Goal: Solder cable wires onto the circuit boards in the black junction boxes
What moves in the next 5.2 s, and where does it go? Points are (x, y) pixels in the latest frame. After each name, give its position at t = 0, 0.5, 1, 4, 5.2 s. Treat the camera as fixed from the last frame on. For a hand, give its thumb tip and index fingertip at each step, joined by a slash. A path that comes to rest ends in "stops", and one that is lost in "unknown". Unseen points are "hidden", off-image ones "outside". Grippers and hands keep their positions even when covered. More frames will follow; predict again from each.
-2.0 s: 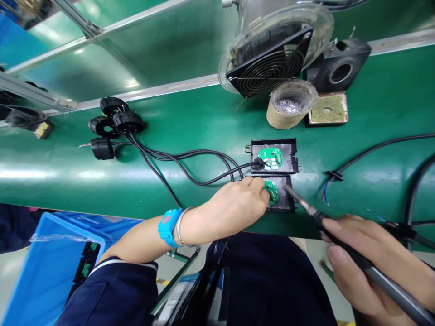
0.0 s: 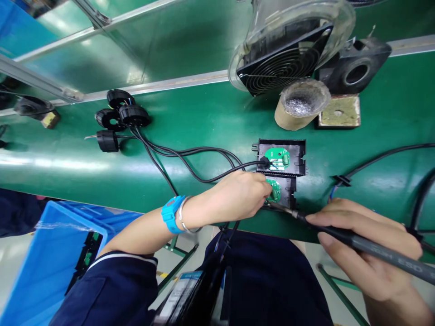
soldering iron: (357, 242) (353, 238) (354, 241) hidden outside
black cable with stripped wires: (370, 161) (370, 161) (370, 161) outside (344, 221)
left hand: (263, 196)/(261, 199) (262, 196)/(259, 201) (262, 195)/(259, 200) (374, 177)/(373, 181) (296, 187)/(301, 203)

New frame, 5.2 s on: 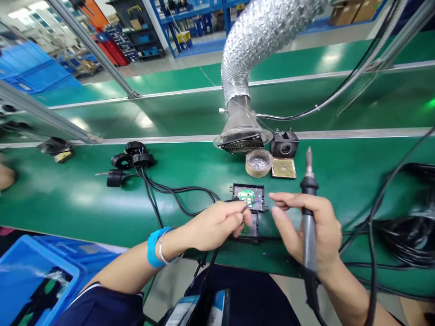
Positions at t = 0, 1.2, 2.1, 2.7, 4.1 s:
soldering iron: (309, 226) (290, 206) (274, 202) (275, 204) (288, 211)
black cable with stripped wires: (268, 238) (258, 217) (308, 223) (309, 222) (266, 224)
left hand: (246, 217)/(251, 229) (253, 192)/(251, 196) (250, 195)/(251, 198) (248, 192)/(248, 196) (242, 194)/(243, 197)
right hand: (274, 212)/(286, 205) (258, 196)/(278, 185) (260, 200)/(265, 195) (262, 199)/(266, 193) (274, 209)/(268, 200)

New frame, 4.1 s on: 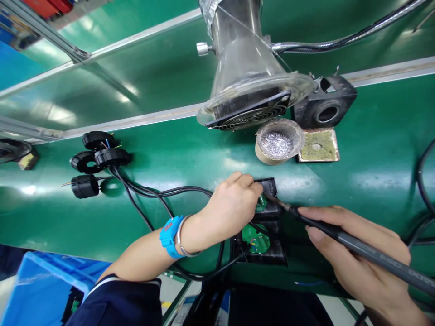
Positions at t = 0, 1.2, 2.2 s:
soldering iron: (347, 240) (343, 261) (354, 261)
right hand: (313, 227)/(304, 214) (314, 242)/(304, 225) (333, 251)/(328, 231)

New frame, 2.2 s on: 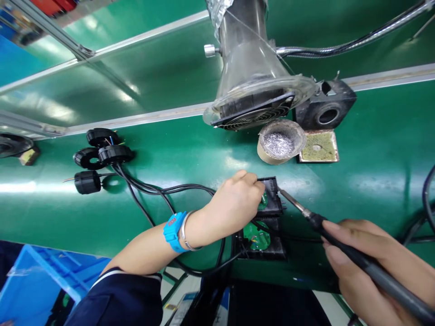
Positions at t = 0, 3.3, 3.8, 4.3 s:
soldering iron: (353, 254) (354, 145) stops
black cable with stripped wires: (299, 239) (324, 252) stops
left hand: (257, 192)/(256, 197) (284, 230)/(276, 203) (272, 201)/(275, 200) outside

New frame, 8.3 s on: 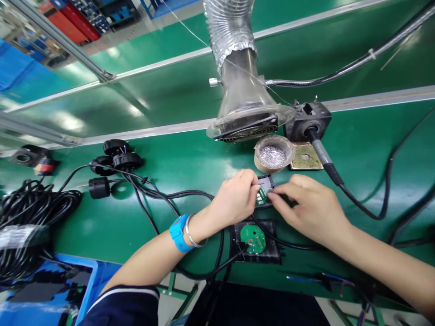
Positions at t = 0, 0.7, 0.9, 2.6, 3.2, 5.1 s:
soldering iron: (322, 155) (322, 155) (322, 155) (345, 239) (331, 229) (341, 248)
black cable with stripped wires: (296, 245) (292, 245) (293, 245) (295, 245) (283, 241) (291, 245)
right hand: (273, 193)/(277, 195) (261, 197)/(264, 201) (263, 200)/(263, 199) (324, 227)/(329, 221) (301, 214)/(300, 209) (307, 244)/(303, 236)

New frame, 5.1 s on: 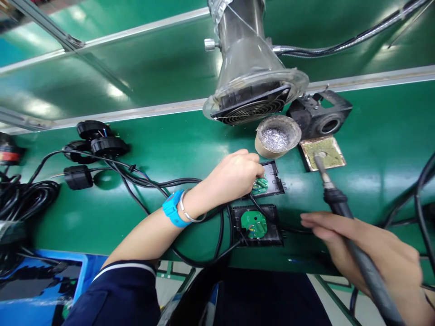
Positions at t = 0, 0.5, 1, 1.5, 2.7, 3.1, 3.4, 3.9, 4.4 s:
soldering iron: (350, 231) (320, 234) (361, 175) (423, 220) hidden hidden outside (322, 266) (317, 283)
black junction box with circuit board: (265, 181) (264, 180) (262, 182) (248, 172) stops
black junction box with circuit board: (256, 225) (256, 225) (259, 221) (243, 225) stops
black cable with stripped wires: (292, 229) (277, 223) (301, 173) (323, 225) stops
black cable with stripped wires: hidden hidden hidden hidden hidden outside (365, 257) hidden hidden
black cable with stripped wires: hidden hidden hidden (392, 278) (413, 241) outside hidden outside (235, 311)
left hand: (255, 173)/(258, 180) (255, 173)/(260, 178) (252, 212)/(262, 162) (282, 272)/(295, 242) (396, 309)/(383, 308) unknown
right hand: (312, 229)/(309, 221) (296, 232)/(296, 229) (328, 188)/(324, 180) (361, 217)/(381, 213) unknown

